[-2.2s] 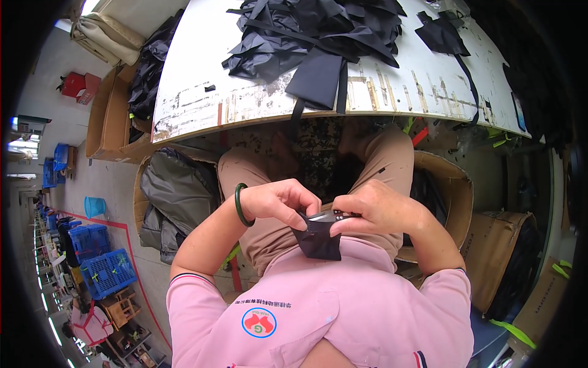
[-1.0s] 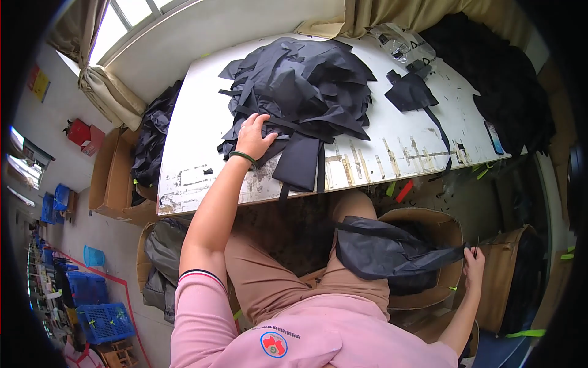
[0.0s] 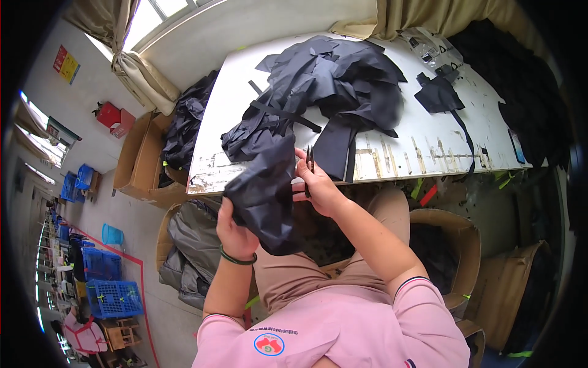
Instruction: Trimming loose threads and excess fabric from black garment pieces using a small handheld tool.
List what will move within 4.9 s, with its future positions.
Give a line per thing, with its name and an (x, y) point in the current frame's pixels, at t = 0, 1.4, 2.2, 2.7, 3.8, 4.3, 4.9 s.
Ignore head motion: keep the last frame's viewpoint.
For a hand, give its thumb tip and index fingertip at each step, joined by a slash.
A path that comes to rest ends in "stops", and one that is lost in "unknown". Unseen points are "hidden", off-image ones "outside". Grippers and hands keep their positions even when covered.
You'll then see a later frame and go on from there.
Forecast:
small metal thread snips: (311, 163) (397, 208) (431, 299) (389, 241) (397, 178) (340, 207) (341, 221)
black garment piece: (266, 195) (326, 231) (370, 243) (321, 236) (324, 182) (324, 227) (323, 240)
left hand: (226, 199)/(245, 182) (328, 252)/(327, 233) (326, 299)/(345, 258) (308, 259)/(315, 246) (305, 197)/(277, 155) (308, 219)/(310, 202) (313, 226)/(316, 220)
right hand: (303, 160)/(297, 153) (379, 209)/(373, 196) (370, 291)/(359, 266) (361, 247)/(350, 226) (383, 173)/(373, 150) (322, 214)/(328, 202) (325, 229)/(329, 219)

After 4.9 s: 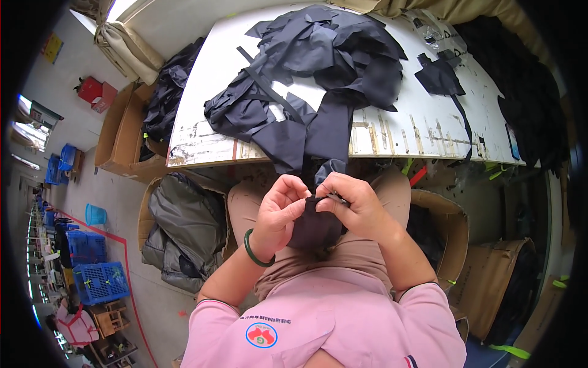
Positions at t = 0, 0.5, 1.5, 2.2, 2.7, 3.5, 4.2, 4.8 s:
small metal thread snips: (337, 199) (329, 191) (324, 210) (316, 214) (316, 215) (317, 218) (328, 216) (333, 219)
black garment piece: (317, 219) (321, 221) (295, 193) (296, 193) (295, 192) (294, 194) (306, 200) (322, 211)
left hand: (305, 203)/(309, 196) (310, 214)/(313, 207) (298, 206)/(295, 201) (304, 215)/(301, 210) (302, 215)/(300, 211) (302, 217)/(299, 213) (306, 225)/(306, 221) (304, 232)/(309, 228)
right hand: (319, 207)/(324, 196) (319, 203)/(326, 191) (319, 220)/(323, 226) (305, 229)/(320, 222) (306, 231)/(319, 225) (307, 231)/(318, 223) (318, 227)/(330, 227) (328, 236)/(346, 230)

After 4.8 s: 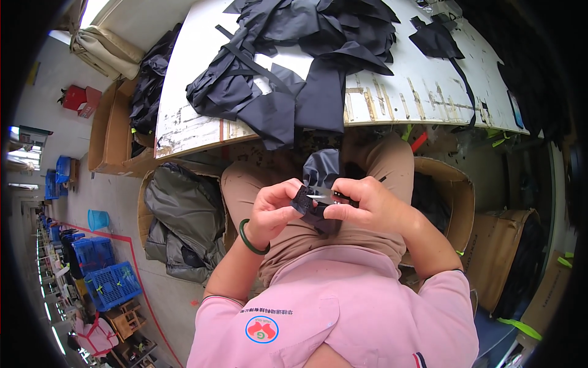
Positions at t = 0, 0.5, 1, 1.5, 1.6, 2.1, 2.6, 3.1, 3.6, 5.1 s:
small metal thread snips: (332, 196) (328, 200) (334, 203) (338, 214) (337, 216) (334, 221) (333, 223) (337, 200) (336, 198) (488, 242)
black garment piece: (319, 189) (322, 189) (323, 195) (310, 229) (310, 233) (315, 237) (316, 240) (318, 186) (319, 184) (431, 197)
left hand: (300, 213)/(305, 208) (305, 217)/(308, 212) (305, 221)/(309, 216) (291, 226)/(299, 226) (295, 228)/(300, 229) (301, 231)/(310, 231) (305, 236)/(312, 234) (306, 195)/(310, 191) (314, 205)/(317, 198) (282, 129)/(276, 111)
right hand: (327, 216)/(346, 207) (322, 218)/(341, 204) (328, 217)/(348, 208) (337, 235)/(349, 216) (337, 237)/(350, 217) (334, 240)/(347, 221) (333, 242)/(345, 223) (328, 220)/(351, 203) (329, 219)/(349, 203) (488, 236)/(488, 239)

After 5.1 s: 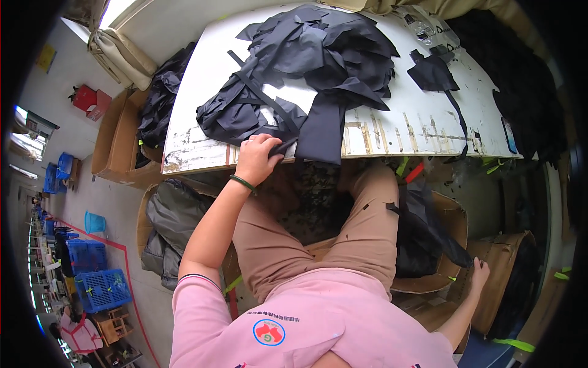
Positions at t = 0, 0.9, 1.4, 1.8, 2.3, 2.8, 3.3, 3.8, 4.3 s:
small metal thread snips: (479, 265) (298, 146) (398, 107) (371, 194) (349, 184) (398, 172) (356, 188) (355, 198) (347, 202)
black garment piece: (423, 225) (429, 248) hidden hidden hidden hidden hidden hidden hidden
black garment piece: (274, 140) (92, 122) (288, 174) (315, 226) (315, 215) (321, 195) (326, 199) (321, 221) (316, 225)
left hand: (283, 159)/(279, 142) (34, 144)/(50, 77) (198, 194)/(219, 173) (302, 203)/(297, 192) (299, 200)/(286, 198) (287, 172)/(259, 144) (313, 192)/(278, 155) (310, 205)/(310, 193) (303, 197)/(309, 190)
right hand: (478, 260)/(478, 262) (289, 139)/(288, 124) (346, 104)/(327, 78) (348, 187)/(330, 180) (330, 186)/(340, 159) (374, 166)/(380, 151) (334, 189)/(335, 168) (328, 201)/(336, 187) (323, 206)/(333, 196)

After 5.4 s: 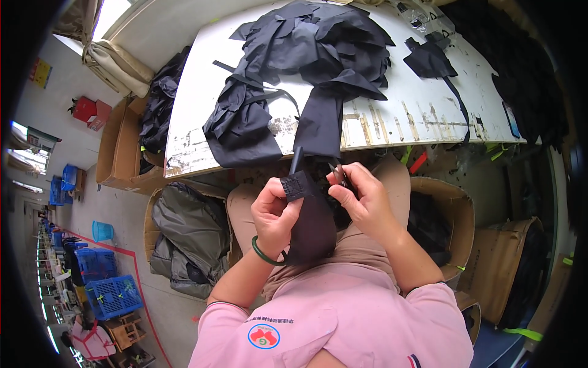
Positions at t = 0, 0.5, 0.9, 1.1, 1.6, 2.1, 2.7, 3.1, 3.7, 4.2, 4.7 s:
small metal thread snips: (339, 177) (318, 206) (318, 206) (319, 207) (321, 209) (335, 208) (336, 216) (339, 221) (336, 219) (342, 232) (342, 238)
black garment piece: (309, 219) (305, 214) (306, 213) (307, 214) (309, 216) (310, 223) (316, 230) (318, 231) (319, 229) (314, 249) (311, 253)
left hand: (303, 199)/(297, 198) (302, 202)/(295, 201) (307, 208)/(299, 206) (307, 209)/(300, 207) (311, 214)/(302, 212) (306, 215)/(305, 211) (312, 229)/(313, 224) (309, 232)/(311, 227) (312, 232)/(315, 226) (304, 246)/(308, 239) (304, 249)/(308, 244)
right hand: (330, 192)/(337, 177) (308, 219)/(320, 222) (308, 220)/(324, 214) (308, 221)/(324, 215) (308, 222)/(325, 216) (328, 223)/(346, 220) (333, 234)/(349, 221) (336, 237)/(353, 227) (331, 237)/(349, 225) (341, 253)/(352, 236) (343, 257)/(353, 239)

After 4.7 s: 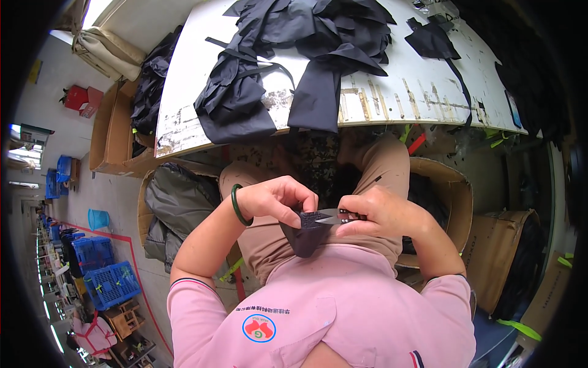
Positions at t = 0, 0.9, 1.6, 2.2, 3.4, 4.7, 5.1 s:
small metal thread snips: (339, 217) (333, 221) (332, 220) (334, 193) (451, 173) hidden (390, 126)
black garment piece: (306, 233) (303, 239) (301, 240) (313, 209) (384, 178) hidden hidden
black garment piece: (237, 123) (237, 123) (237, 123) (237, 123) (237, 123) (267, 119) (329, 166)
left hand: (299, 229)/(303, 223) (303, 234)/(308, 232) (304, 236)/(309, 234) (315, 195)/(316, 188) (299, 148)/(294, 127) (339, 194)/(338, 192) (309, 163)/(313, 139)
right hand: (340, 238)/(350, 219) (336, 240)/(350, 220) (333, 238)/(349, 219) (329, 212)/(348, 198) (436, 175)/(442, 172) (344, 131)/(349, 95) (364, 133)/(355, 126)

